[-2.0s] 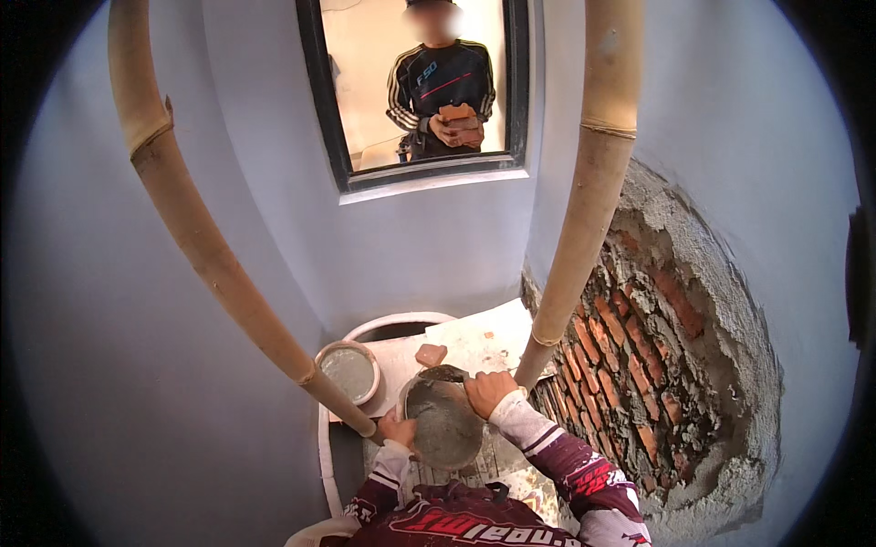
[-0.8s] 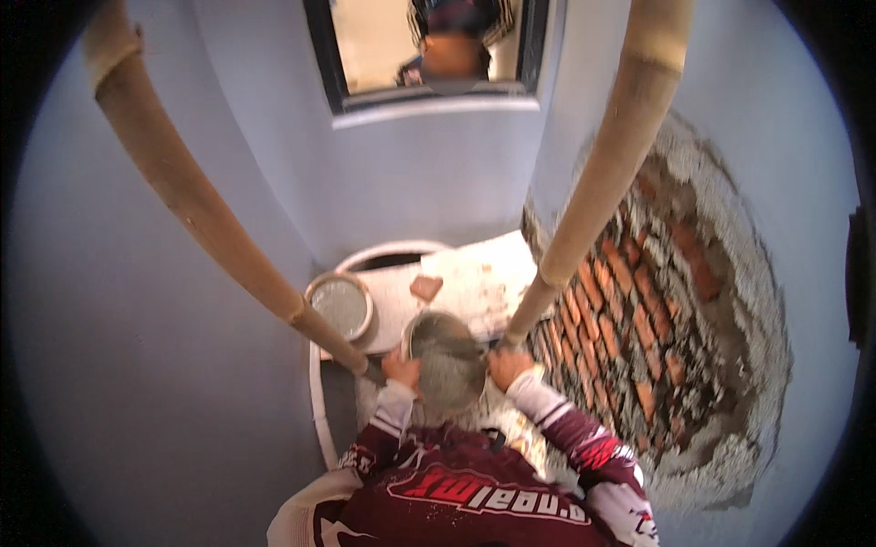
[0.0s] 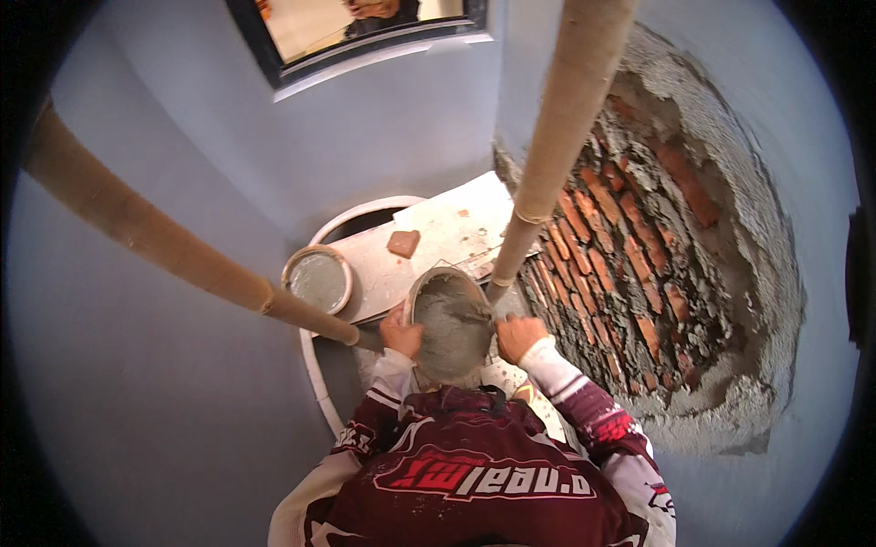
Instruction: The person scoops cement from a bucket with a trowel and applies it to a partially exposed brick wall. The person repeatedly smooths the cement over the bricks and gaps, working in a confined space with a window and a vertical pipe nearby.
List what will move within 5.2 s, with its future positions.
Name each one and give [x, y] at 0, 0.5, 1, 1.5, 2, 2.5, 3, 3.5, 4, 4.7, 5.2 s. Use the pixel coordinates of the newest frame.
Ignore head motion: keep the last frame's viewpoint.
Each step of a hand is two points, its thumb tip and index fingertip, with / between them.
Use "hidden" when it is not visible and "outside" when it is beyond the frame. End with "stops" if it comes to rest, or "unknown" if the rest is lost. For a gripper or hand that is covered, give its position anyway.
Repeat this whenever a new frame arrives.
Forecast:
round bucket of cement: [449, 325] [460, 330] [476, 322] [486, 330] [489, 329] [482, 328] [467, 330] [404, 350] [373, 367] [389, 352] [387, 356]
metal trowel: [468, 313] [479, 316] [490, 350] [479, 361] [503, 346] [485, 350] [577, 286] [575, 163] [577, 145] [609, 151] [639, 177]
left hand: [417, 325]/[413, 302] [430, 323]/[428, 303] [443, 318]/[442, 296] [459, 322]/[461, 299] [456, 323]/[459, 302] [454, 323]/[453, 299] [436, 328]/[431, 306] [370, 359]/[364, 345] [345, 375]/[333, 363] [358, 364]/[354, 359] [357, 368]/[351, 364]
right hand: [502, 335]/[504, 330] [511, 338]/[515, 338] [506, 356]/[507, 352] [496, 362]/[507, 359] [533, 357]/[544, 355] [511, 369]/[519, 364] [586, 323]/[597, 323] [577, 163]/[580, 176] [582, 156]/[595, 160] [616, 181]/[622, 188] [650, 216]/[650, 214]

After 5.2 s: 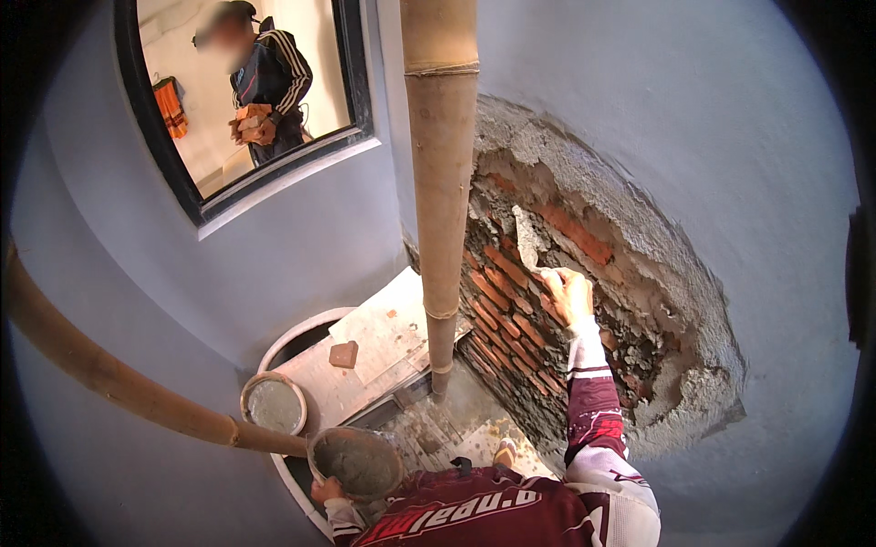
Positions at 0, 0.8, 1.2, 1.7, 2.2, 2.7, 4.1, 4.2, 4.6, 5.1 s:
round bucket of cement: [356, 464] [358, 470] [361, 482] [358, 465] [359, 468] [351, 477] [354, 464] [355, 460] [382, 444] [443, 426]
metal trowel: [528, 243] [501, 287] [518, 287] [489, 277] [490, 270] [503, 249] [524, 243] [536, 252] [461, 410] [439, 435]
left hand: [331, 481]/[325, 479] [337, 489]/[329, 485] [342, 501]/[334, 496] [336, 484]/[329, 481] [337, 490]/[330, 489] [331, 493]/[320, 490] [334, 483]/[326, 481] [332, 478]/[325, 474] [356, 446]/[353, 440] [413, 421]/[416, 401]
right hand: [547, 274]/[549, 271] [534, 306]/[541, 297] [549, 304]/[554, 306] [503, 298]/[516, 292] [502, 287]/[508, 292] [490, 282]/[508, 280] [511, 274]/[519, 274] [522, 285]/[530, 286] [471, 420]/[477, 412] [448, 457]/[454, 457]

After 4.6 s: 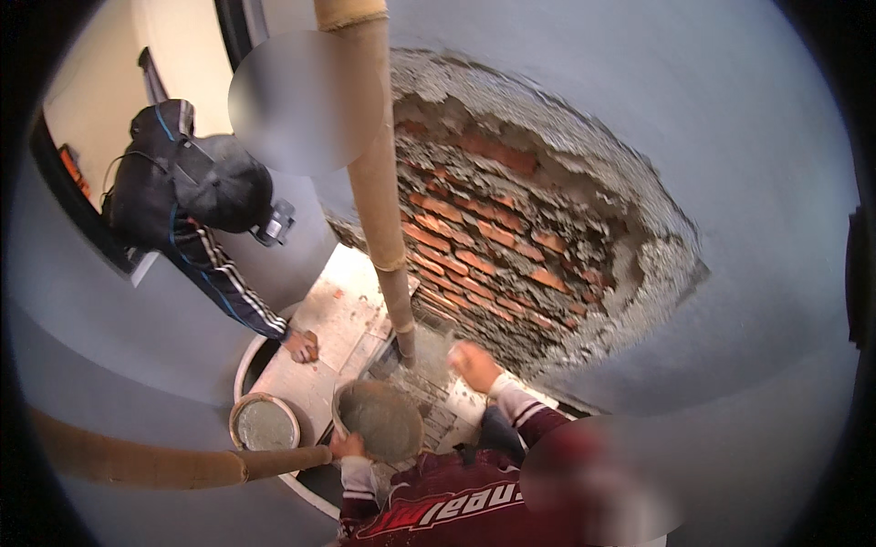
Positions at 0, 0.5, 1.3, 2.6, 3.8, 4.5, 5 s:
round bucket of cement: [378, 421] [428, 378] [454, 394] [418, 445] [481, 412] [451, 440] [486, 411]
metal trowel: [438, 356] [427, 389] [472, 377] [507, 405] [501, 404] [537, 389] [482, 439]
left hand: [354, 433]/[349, 429] [397, 384]/[393, 364] [423, 393]/[423, 381] [396, 460]/[384, 446] [449, 417]/[441, 400] [423, 450]/[411, 433] [455, 421]/[453, 399]
right hand: [452, 361]/[454, 352] [445, 406]/[450, 404] [503, 395]/[505, 391] [537, 411]/[535, 411] [538, 420]/[541, 413] [568, 395]/[572, 385] [503, 453]/[506, 442]

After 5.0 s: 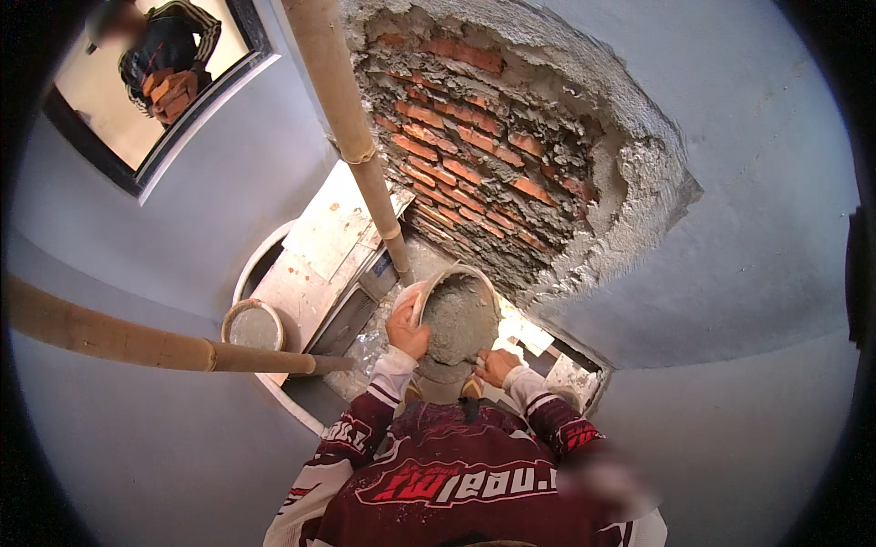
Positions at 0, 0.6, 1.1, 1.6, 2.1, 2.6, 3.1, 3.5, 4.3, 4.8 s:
round bucket of cement: [456, 316] [425, 369] [420, 356] [414, 328] [413, 325] [429, 327] [430, 352] [405, 395] [401, 369] [395, 372]
metal trowel: [456, 351] [483, 340] [523, 332] [428, 317] [437, 321] [438, 356] [440, 353] [552, 254] [562, 249] [543, 273]
left hand: [423, 323]/[423, 299] [395, 381]/[388, 367] [390, 372]/[377, 361] [389, 329]/[381, 304] [382, 328]/[379, 316] [396, 329]/[390, 305] [399, 365]/[392, 351] [382, 408]/[377, 398] [371, 390]/[365, 382] [370, 392]/[363, 390]
right hand: [475, 370]/[481, 359] [512, 347]/[513, 347] [536, 331]/[548, 322] [450, 341]/[454, 337] [466, 338]/[464, 330] [457, 362]/[463, 351] [478, 374]/[480, 366] [565, 278]/[572, 283] [575, 275]/[584, 271] [576, 301]/[580, 291]

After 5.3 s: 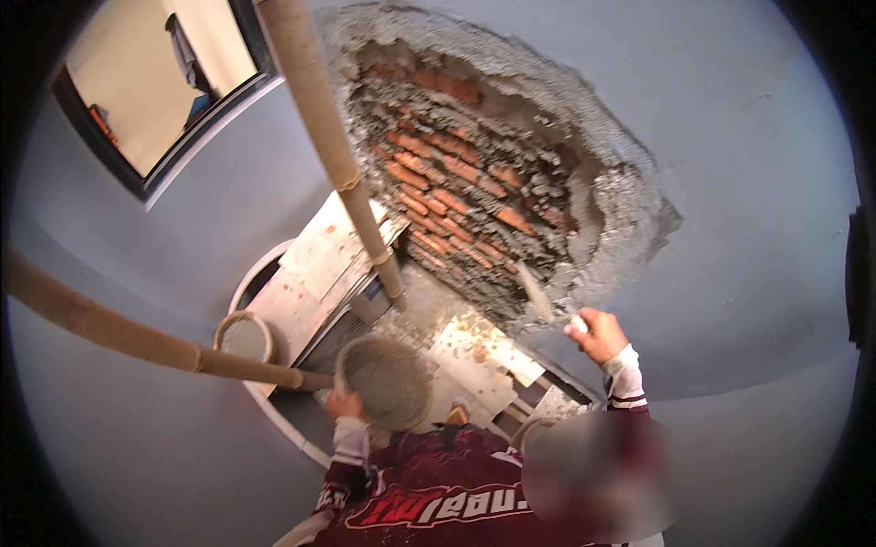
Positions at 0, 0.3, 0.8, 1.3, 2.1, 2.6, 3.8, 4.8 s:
round bucket of cement: [383, 383] [411, 364] [415, 348] [423, 357] [407, 368] [420, 348] [397, 372] [422, 339]
metal trowel: [538, 297] [432, 352] [412, 384] [446, 361] [443, 351] [418, 380] [488, 317] [447, 339]
left hand: [354, 396]/[344, 385] [379, 361]/[376, 339] [385, 349]/[388, 334] [385, 362]/[380, 344] [372, 368]/[366, 349] [389, 350]/[392, 336] [365, 378]/[358, 362] [383, 341]/[378, 318]
right hand: [564, 331]/[571, 325] [459, 368]/[463, 365] [430, 394]/[441, 382] [485, 386]/[491, 377] [468, 365]/[477, 360] [435, 389]/[443, 379] [523, 345]/[537, 336] [474, 372]/[483, 361]

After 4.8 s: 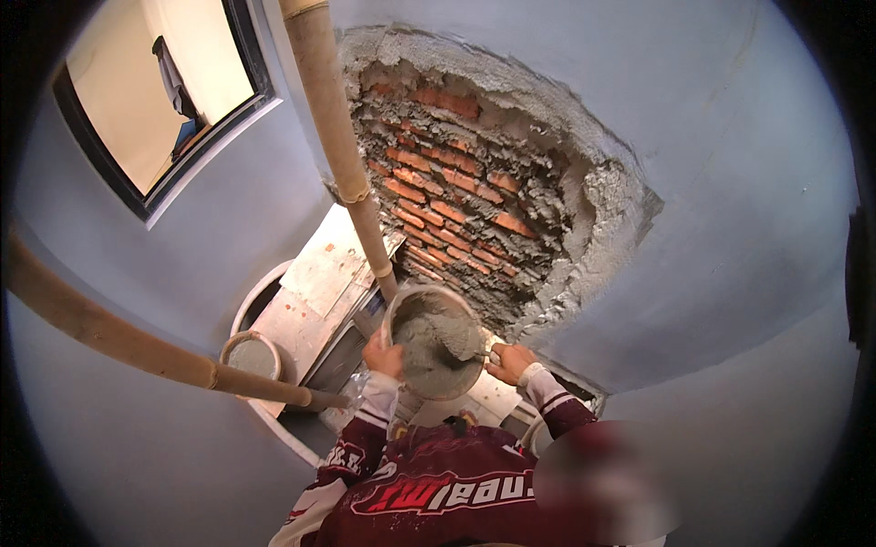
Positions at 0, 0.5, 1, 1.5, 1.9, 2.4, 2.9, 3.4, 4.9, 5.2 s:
round bucket of cement: [434, 342] [422, 376] [423, 366] [446, 345] [441, 344] [407, 382] [375, 390] [383, 393] [441, 350] [443, 349]
metal trowel: [458, 339] [516, 213] [459, 352] [458, 366] [460, 348] [511, 235] [558, 215] [553, 226] [433, 368] [465, 354]
left hand: [397, 346]/[390, 325] [385, 388]/[381, 378] [390, 369]/[382, 349] [415, 350]/[416, 342] [404, 349]/[399, 328] [374, 396]/[368, 385] [345, 405]/[334, 392] [353, 411]/[347, 401] [405, 353]/[407, 335] [408, 353]/[401, 333]
right hand: [487, 368]/[494, 358] [566, 254]/[565, 251] [492, 360]/[496, 354] [465, 372]/[470, 366] [488, 375]/[496, 366] [559, 266]/[558, 269] [586, 244]/[596, 239] [591, 261]/[599, 250] [459, 389]/[464, 380] [492, 382]/[498, 372]

